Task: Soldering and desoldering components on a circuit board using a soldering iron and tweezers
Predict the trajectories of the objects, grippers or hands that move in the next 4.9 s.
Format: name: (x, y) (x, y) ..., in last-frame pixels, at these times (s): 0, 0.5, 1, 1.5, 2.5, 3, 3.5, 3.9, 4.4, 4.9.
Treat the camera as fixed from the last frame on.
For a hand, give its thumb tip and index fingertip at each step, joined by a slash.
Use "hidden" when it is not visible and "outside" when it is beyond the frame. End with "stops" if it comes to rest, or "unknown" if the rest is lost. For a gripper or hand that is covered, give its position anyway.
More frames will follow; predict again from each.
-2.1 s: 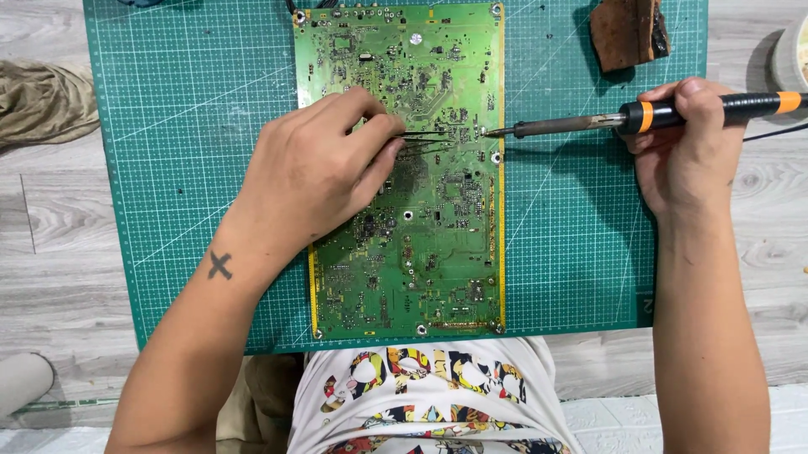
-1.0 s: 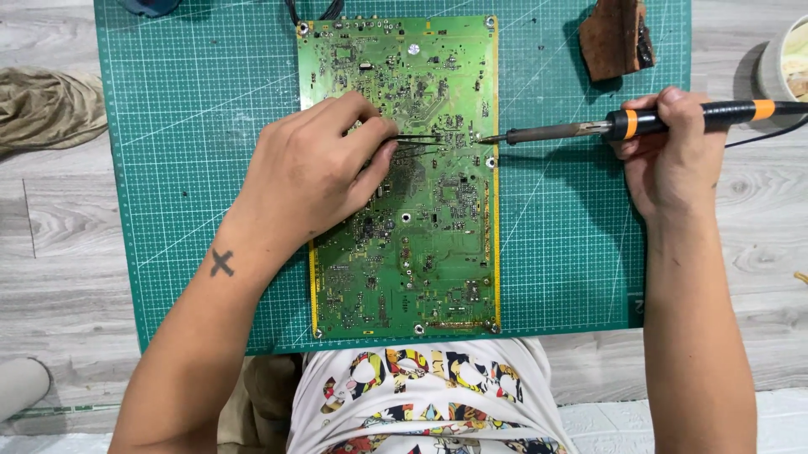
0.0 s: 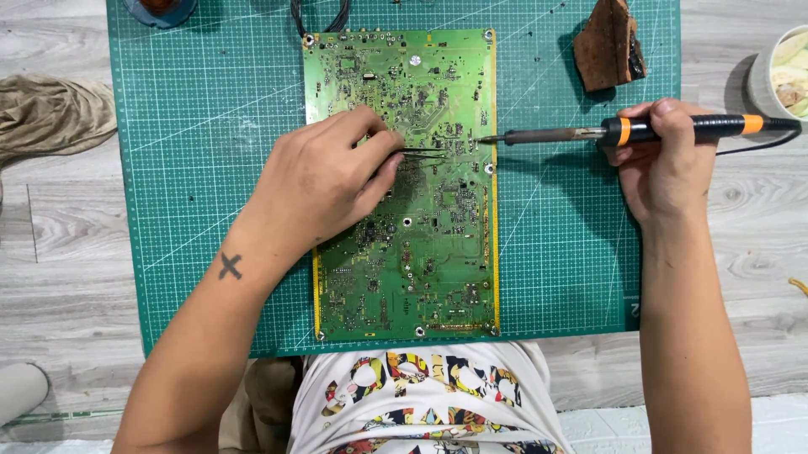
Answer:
black and orange soldering iron: (622, 130) (622, 128) (624, 132) (619, 133) (630, 129) (610, 127) (618, 128) (623, 123) (640, 119) (645, 118)
metal tweezers: (417, 151) (415, 156) (418, 157) (419, 158) (438, 147) (422, 128) (313, 219) (263, 235) (320, 240) (251, 234)
left hand: (389, 149)/(391, 142) (388, 152)/(390, 147) (391, 152)/(391, 148) (393, 154)/(395, 147) (408, 142)/(408, 137) (395, 136)/(391, 127) (298, 231)/(303, 224) (280, 242)/(282, 245) (366, 330)/(307, 240) (310, 291)/(271, 237)
right hand: (665, 109)/(650, 111) (665, 106)/(652, 106) (668, 109)/(668, 100) (665, 109)/(654, 107) (676, 104)/(648, 113) (652, 100)/(639, 114) (661, 103)/(634, 112) (668, 101)/(640, 107) (681, 99)/(658, 102) (691, 101)/(663, 100)

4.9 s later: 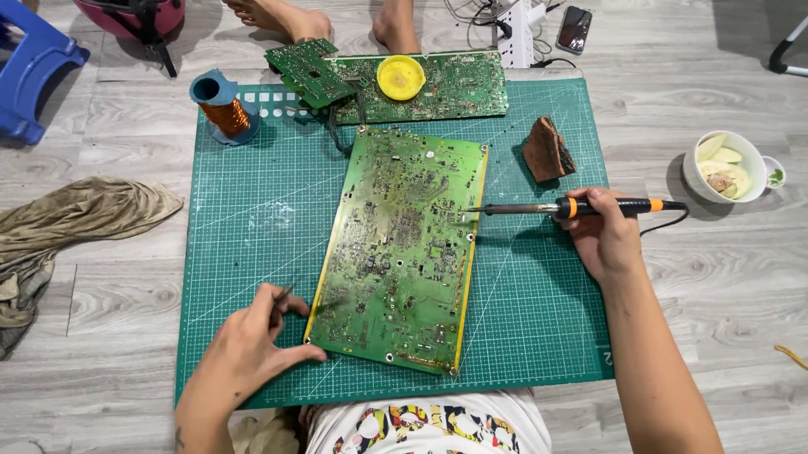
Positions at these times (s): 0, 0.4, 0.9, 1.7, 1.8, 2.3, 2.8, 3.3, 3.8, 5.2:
black and orange soldering iron: (571, 207) (573, 210) (537, 197) (480, 156) (477, 157) (472, 161) (595, 6) (503, 4) (501, 23) (470, 171)
metal tweezers: (280, 300) (263, 299) (159, 279) (274, 108) (282, 97) (330, 25) (334, 13) (337, 20) (333, 23) (219, 288)
large green circuit board with yellow edges: (400, 246) (398, 245) (373, 238) (363, 245) (363, 245) (363, 245) (363, 245) (363, 245) (363, 245) (345, 256)
long narrow green circuit board: (419, 86) (419, 86) (419, 86) (419, 86) (416, 76) (417, 70) (425, 70) (437, 80) (431, 93) (403, 104)
small green circuit board with black cable: (311, 73) (311, 73) (311, 73) (313, 46) (312, 49) (325, 46) (339, 51) (344, 53) (333, 57) (278, 103)
round yellow flux tin: (400, 78) (400, 78) (400, 78) (400, 78) (398, 68) (398, 63) (405, 63) (415, 71) (410, 82) (386, 93)
left hand: (323, 355)/(296, 304) (305, 352)/(281, 320) (210, 306)/(194, 293) (331, 90)/(309, 58) (337, 87)/(306, 56) (349, 95)/(300, 35) (354, 97)/(308, 30) (358, 104)/(316, 41) (350, 105)/(307, 34) (255, 317)/(223, 297)
right hand: (595, 193)/(578, 195) (593, 193)/(580, 198) (566, 201)/(541, 180) (501, 149)/(483, 143) (497, 150)/(480, 144) (491, 155)/(476, 157) (566, 13)/outside (486, 17)/(487, 6) (482, 32)/(486, 18) (464, 216)/(459, 191)

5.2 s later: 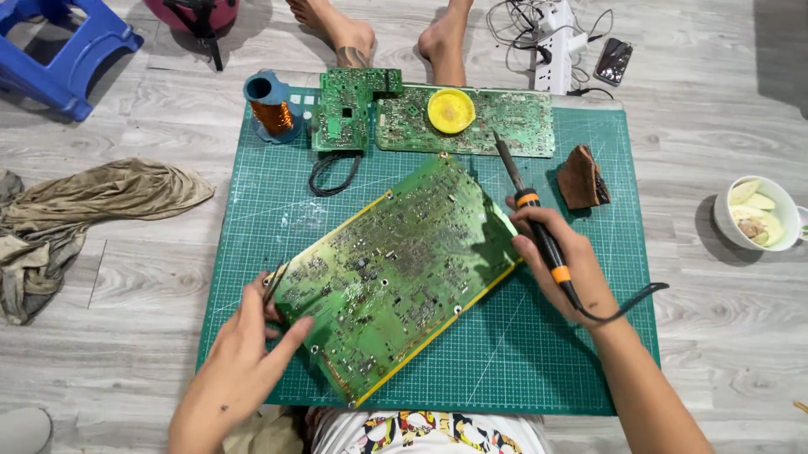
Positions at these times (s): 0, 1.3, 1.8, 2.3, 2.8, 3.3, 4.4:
black and orange soldering iron: (529, 204) (678, 317) (677, 321) (673, 326) (674, 341) (682, 333) (556, 254)
metal tweezers: (273, 282) (181, 266) (182, 260) (184, 263) (180, 262) (174, 255) hidden
large green circuit board with yellow edges: (399, 271) (413, 255) stops
left hand: (305, 317)/(273, 290) (208, 283)/(191, 306) (218, 276)/(192, 293) (221, 281)/(194, 298) (221, 283)/(190, 290) (219, 272)/(185, 285) (358, 202)/(326, 218)
right hand: (516, 248)/(515, 222) (648, 329)/(656, 323) (655, 333)/(663, 325) (651, 343)/(658, 332) (656, 359)/(661, 346) (663, 356)/(678, 323) (579, 265)/(559, 235)

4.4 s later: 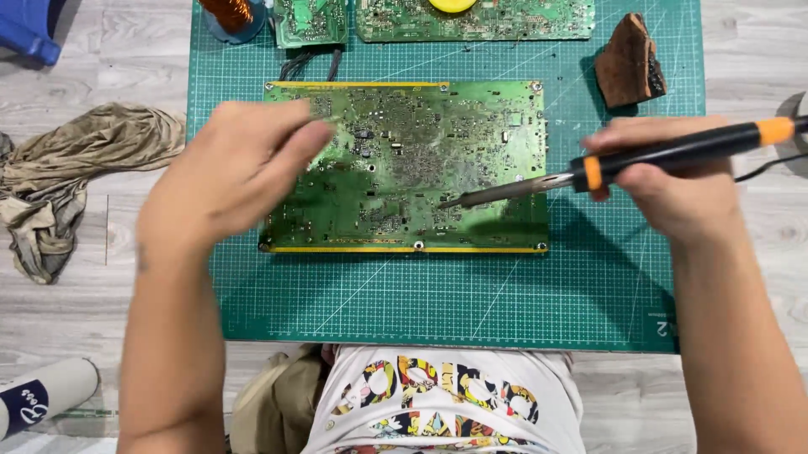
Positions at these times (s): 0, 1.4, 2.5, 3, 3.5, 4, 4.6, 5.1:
black and orange soldering iron: (596, 172) (582, 190) (570, 192) (572, 193) (574, 193) stops
left hand: (322, 130)/(289, 154) (391, 209)/(382, 195) (395, 214)/(384, 199) (394, 212)/(381, 199) (395, 211)/(381, 198) (394, 213)/(380, 200) (400, 211)/(385, 201) (401, 211)/(384, 201)
right hand: (628, 186)/(604, 144) (592, 187)/(590, 172) (583, 192)/(578, 179) (585, 193)/(581, 178) (587, 192)/(582, 179) (587, 191)/(582, 179) (587, 187)/(583, 175) (590, 183)/(584, 173)

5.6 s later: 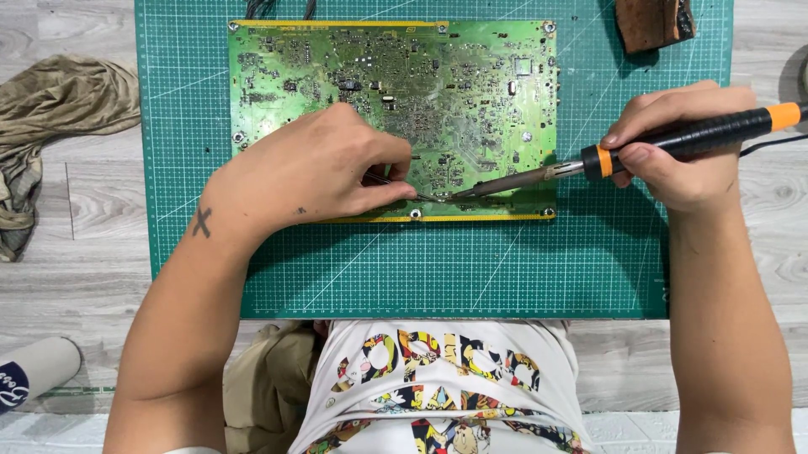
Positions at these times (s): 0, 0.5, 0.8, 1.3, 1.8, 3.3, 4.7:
left hand: (399, 190)/(385, 178) (402, 190)/(386, 178) (401, 189)/(387, 179) (403, 194)/(387, 180) (405, 197)/(385, 179) (394, 174)/(380, 172) (391, 181)/(376, 170)
right hand: (620, 151)/(616, 137) (624, 152)/(621, 138) (629, 152)/(625, 135) (634, 152)/(628, 135) (633, 153)/(628, 136) (637, 152)/(631, 136) (616, 157)/(615, 142)

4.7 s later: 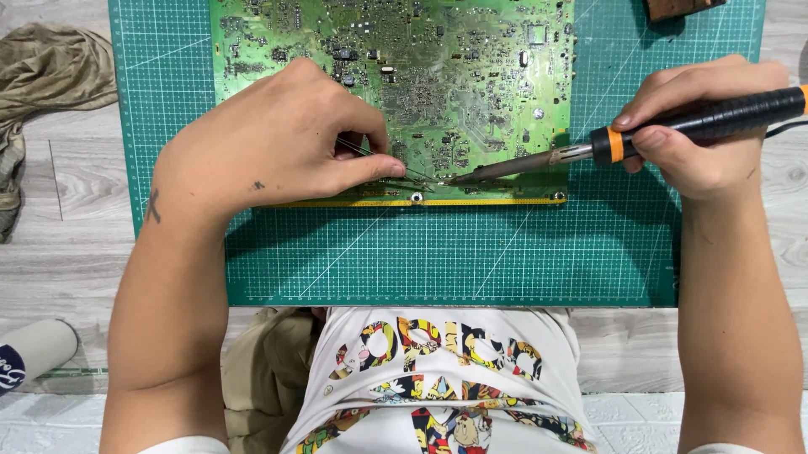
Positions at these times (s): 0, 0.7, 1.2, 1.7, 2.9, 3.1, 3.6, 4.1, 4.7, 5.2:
black and orange soldering iron: (617, 144) (616, 145) (610, 148) (616, 148) (618, 146) (629, 142) (646, 142) (628, 140) (610, 148) (611, 148)
metal tweezers: (391, 164) (389, 165) (389, 164) (389, 166) (391, 164) (405, 164) (415, 186) (408, 198) stops
left hand: (388, 164)/(371, 152) (386, 164)/(371, 152) (385, 164)/(372, 155) (384, 165)/(372, 153) (389, 163)/(375, 152) (393, 160)/(376, 152) (391, 194)/(364, 190) (377, 209)/(383, 189) stops
right hand: (630, 135)/(630, 119) (630, 138)/(628, 119) (628, 139)/(625, 122) (632, 140)/(628, 122) (636, 138)/(632, 120) (652, 135)/(643, 116) (673, 130)/(664, 115) (651, 129)/(645, 114) (625, 138)/(621, 123) (625, 138)/(621, 122)

